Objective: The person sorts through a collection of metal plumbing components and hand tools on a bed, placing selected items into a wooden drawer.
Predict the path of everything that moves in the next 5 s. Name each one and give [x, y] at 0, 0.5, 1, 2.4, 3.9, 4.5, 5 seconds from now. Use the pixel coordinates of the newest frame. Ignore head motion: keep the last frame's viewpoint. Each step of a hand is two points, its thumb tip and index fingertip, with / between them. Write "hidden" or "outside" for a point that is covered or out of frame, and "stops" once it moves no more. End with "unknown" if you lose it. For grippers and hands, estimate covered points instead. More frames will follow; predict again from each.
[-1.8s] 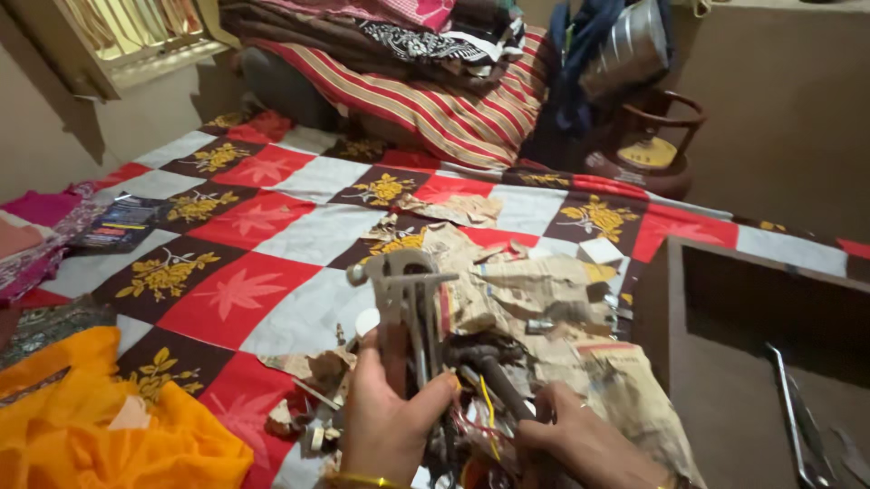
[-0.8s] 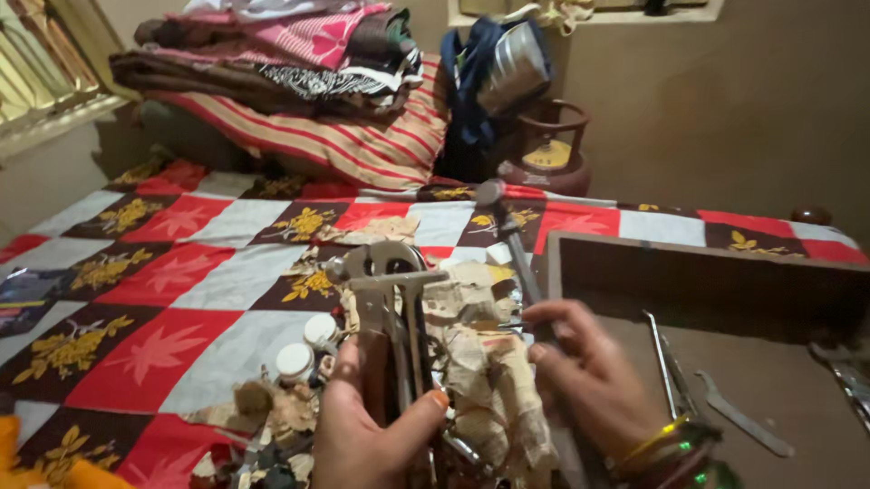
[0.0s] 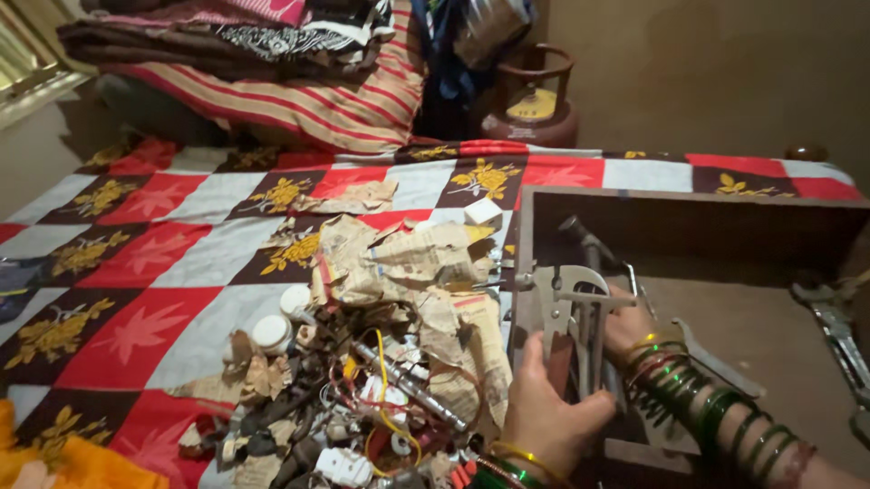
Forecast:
dark metal hammer: [597, 272] [560, 263] [559, 266] hidden [540, 294] stops
metal tongs with reddish-brown handle: [557, 340] [545, 344] [542, 345] [401, 318] [437, 328] [520, 342] [512, 340]
dark steel pincers: [585, 333] [570, 329] [566, 329] [420, 316] [455, 328] [540, 350] [532, 344]
flat T-shaped metal key: [593, 336] [574, 332] [573, 334] [410, 310] [434, 325] [517, 335] [513, 340]
dark ring spanner: hidden hidden hidden [433, 300] [544, 286] [660, 279] [640, 304]
left hand: [605, 394]/[564, 335] [594, 390]/[554, 333] [596, 389]/[560, 328] [446, 365]/[429, 315] [460, 387]/[462, 319] [539, 398]/[540, 342] [513, 364]/[533, 338]
right hand: [582, 308]/[580, 308] [563, 324]/[563, 321] [550, 329]/[550, 334] [460, 279]/[454, 267] [538, 269]/[560, 257] [649, 275]/[658, 280] [632, 307]/[652, 292]

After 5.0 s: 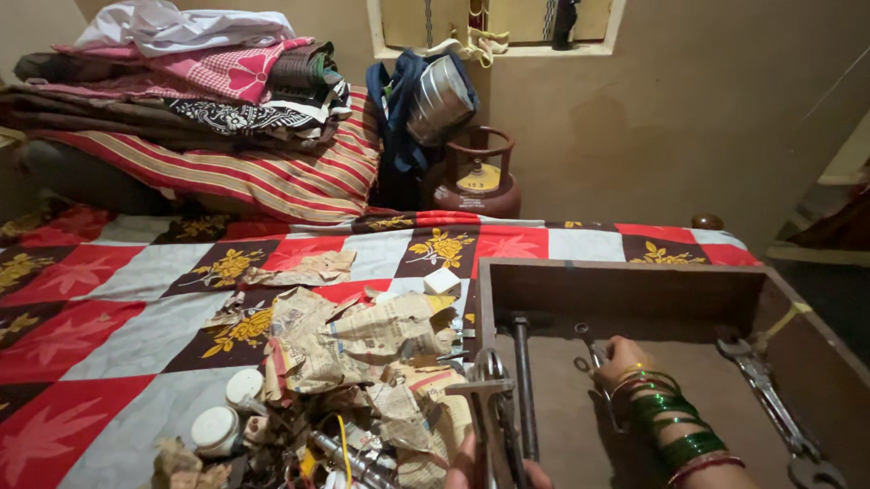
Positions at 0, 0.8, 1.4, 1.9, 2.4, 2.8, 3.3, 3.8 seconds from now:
metal tongs with reddish-brown handle: [487, 421] [477, 424] [407, 416] [378, 419] [346, 422] [336, 426] [333, 433] [331, 438]
dark steel pincers: [507, 424] [497, 426] [428, 413] [392, 413] [363, 421] [356, 427] [361, 436] [361, 441]
flat T-shaped metal key: [488, 421] [480, 424] [396, 424] [369, 417] [339, 423] [331, 428] [322, 432] [322, 438]
dark ring spanner: [601, 369] [588, 355] [487, 349] [424, 364] [411, 377] [406, 382] [400, 394] [400, 399]
silver ring spanner: [601, 390] [578, 357] [444, 350] [363, 352] [343, 365] [337, 369] [336, 381] [337, 386]
left hand: [491, 449]/[507, 417] [452, 432]/[500, 421] [407, 440]/[450, 408] [373, 457]/[404, 407] [358, 480]/[375, 419] outside/[376, 412] outside/[362, 399] outside/[363, 411]
right hand: [594, 373]/[610, 357] [579, 352]/[582, 364] [470, 327]/[452, 317] [403, 345]/[387, 359] [386, 359]/[371, 372] [390, 354]/[374, 371] [373, 384]/[370, 394] [374, 393]/[372, 399]

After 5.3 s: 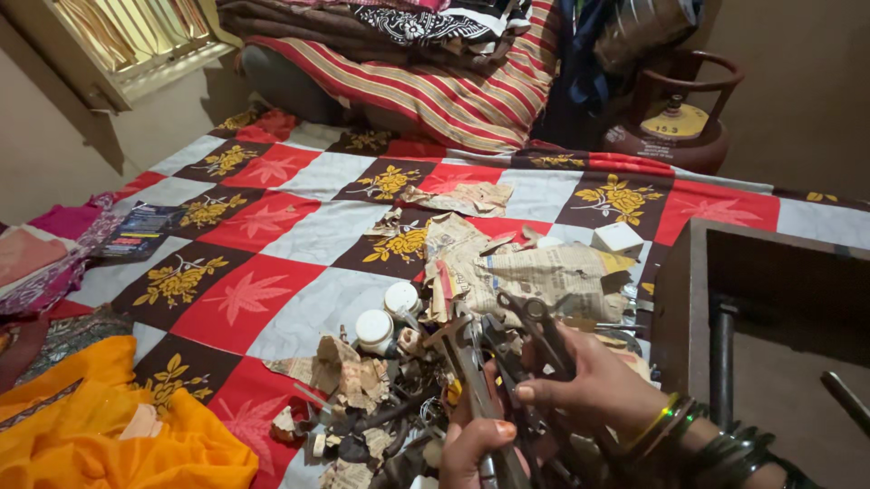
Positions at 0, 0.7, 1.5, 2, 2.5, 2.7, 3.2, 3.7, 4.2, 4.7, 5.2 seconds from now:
metal tongs with reddish-brown handle: [483, 380] [517, 363] [613, 380] [627, 392] [656, 395] [666, 392] [711, 406] [851, 369] [736, 393] [711, 402] [705, 395]
dark steel pincers: [514, 387] [761, 295] [736, 388] [713, 399] [731, 412] stops
flat T-shaped metal key: [466, 367] [480, 368] [567, 384] [575, 394] [586, 390] [573, 392] [560, 400] [615, 408] [593, 387] [591, 384] [633, 398]
dark ring spanner: [567, 374] [720, 286] [742, 362] [711, 355] [747, 340] [801, 382] [822, 375] outside [803, 348] [770, 355] [755, 360]
silver ring spanner: [541, 346] [697, 268] [727, 346] [700, 345] [726, 327] [774, 349] [809, 344] outside [789, 333] [759, 347] [741, 348]
left hand: [494, 424]/[498, 355] [535, 409]/[525, 360] [638, 432]/[629, 366] [655, 421]/[642, 367] [669, 435]/[672, 382] [676, 449]/[682, 393] [659, 409]/[677, 399] [676, 482]/[686, 426] [635, 439]/[640, 413] [630, 420]/[637, 416] [668, 427]/[677, 433]
right hand: [523, 394]/[519, 359] [683, 268]/[674, 244] [715, 352]/[722, 346] [678, 364]/[692, 359] [710, 333]/[715, 334] [767, 314]/[724, 328] [781, 344]/[746, 336] outside [755, 337]/[756, 360] [726, 355]/[728, 369] [702, 359]/[706, 348]

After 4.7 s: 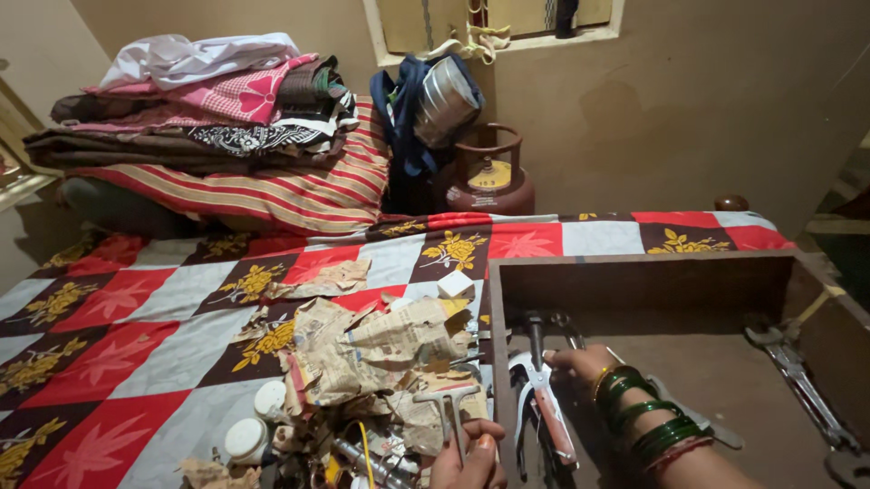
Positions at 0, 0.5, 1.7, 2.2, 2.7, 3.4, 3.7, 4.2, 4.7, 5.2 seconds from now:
flat T-shaped metal key: [453, 421] [478, 422] [499, 407] [512, 396] [719, 339] [753, 311] [695, 325] [693, 324] [683, 326] [676, 318]
dark ring spanner: [578, 346] [560, 356] [559, 400] [608, 394] [822, 348] [735, 318] [714, 320] [684, 322] [659, 324] [665, 323]
silver ring spanner: [570, 342] [551, 349] [533, 386] [569, 364] [775, 360] [731, 314] [709, 316] [678, 319] [652, 321] [659, 319]
left hand: [488, 442]/[495, 435] [506, 437]/[517, 439] [512, 442]/[522, 442] [533, 412]/[545, 409] [739, 350]/[735, 341] [724, 340]/[700, 321] [664, 329]/[661, 322] [663, 324]/[662, 318] [631, 314]/[637, 303] [629, 318]/[634, 312]
right hand: [550, 356]/[557, 367] [527, 368]/[531, 357] [524, 401]/[502, 388] [572, 368]/[546, 354] [777, 337]/[746, 326] [773, 314]/[759, 305] [710, 331]/[709, 324] [708, 330]/[710, 324] [711, 337]/[710, 323] [716, 327]/[713, 313]

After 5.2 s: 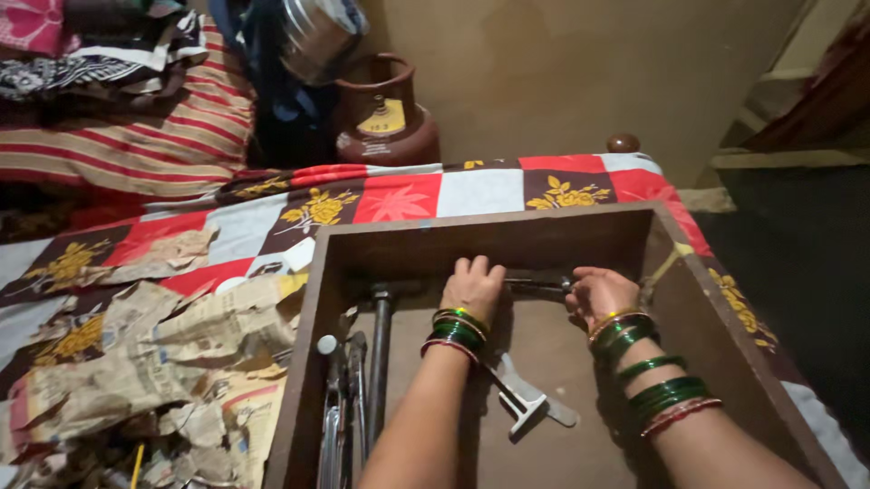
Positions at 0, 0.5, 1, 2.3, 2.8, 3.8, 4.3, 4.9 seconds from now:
flat T-shaped metal key: [537, 281] [522, 285] [517, 285] [512, 269] stops
shiny T-shaped metal tool: [507, 391] [507, 391] [507, 391] [509, 311] [500, 311] [502, 295] stops
flat hook spanner: [536, 395] [536, 395] [536, 395] [536, 395] [536, 395] [536, 395] [518, 360] [510, 354]
left hand: [489, 283]/[494, 277] [486, 291]/[487, 288] [476, 292]/[480, 281] [496, 310]/[483, 301] [482, 315]/[474, 306] [493, 333]/[495, 313] [500, 361]/[497, 349] [489, 362]/[491, 346]
right hand: [579, 286]/[579, 270] [562, 285]/[576, 280] [562, 288]/[575, 288] [526, 335]/[531, 306] [526, 321]/[525, 297] [533, 311]/[542, 293] [520, 319]/[526, 309] [526, 343]/[517, 330]

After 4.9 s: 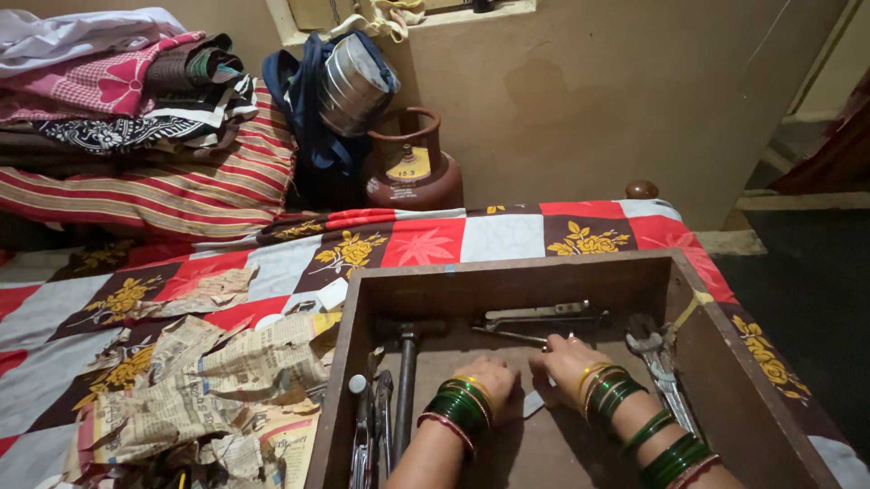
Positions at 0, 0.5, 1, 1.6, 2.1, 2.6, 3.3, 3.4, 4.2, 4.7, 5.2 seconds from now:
flat hook spanner: [533, 399] [527, 324] [556, 328] [567, 363] hidden hidden hidden hidden hidden hidden hidden
crumpled newspaper piece: [234, 456] [234, 456] [234, 456] [234, 456] [234, 456] [234, 456] [209, 387] [175, 392] [147, 401] stops
left hand: [512, 407]/[513, 389] [505, 362]/[507, 339] [513, 358]/[512, 337] [391, 367]/[379, 327] outside outside outside outside outside outside outside
right hand: [549, 388]/[539, 374] [558, 350]/[554, 337] [571, 338]/[581, 326] [456, 326]/[460, 318] outside [167, 488]/[162, 462] [242, 440]/[241, 412] [216, 442]/[223, 410] [185, 464]/[190, 458] [160, 453]/[152, 441] outside/[171, 482]

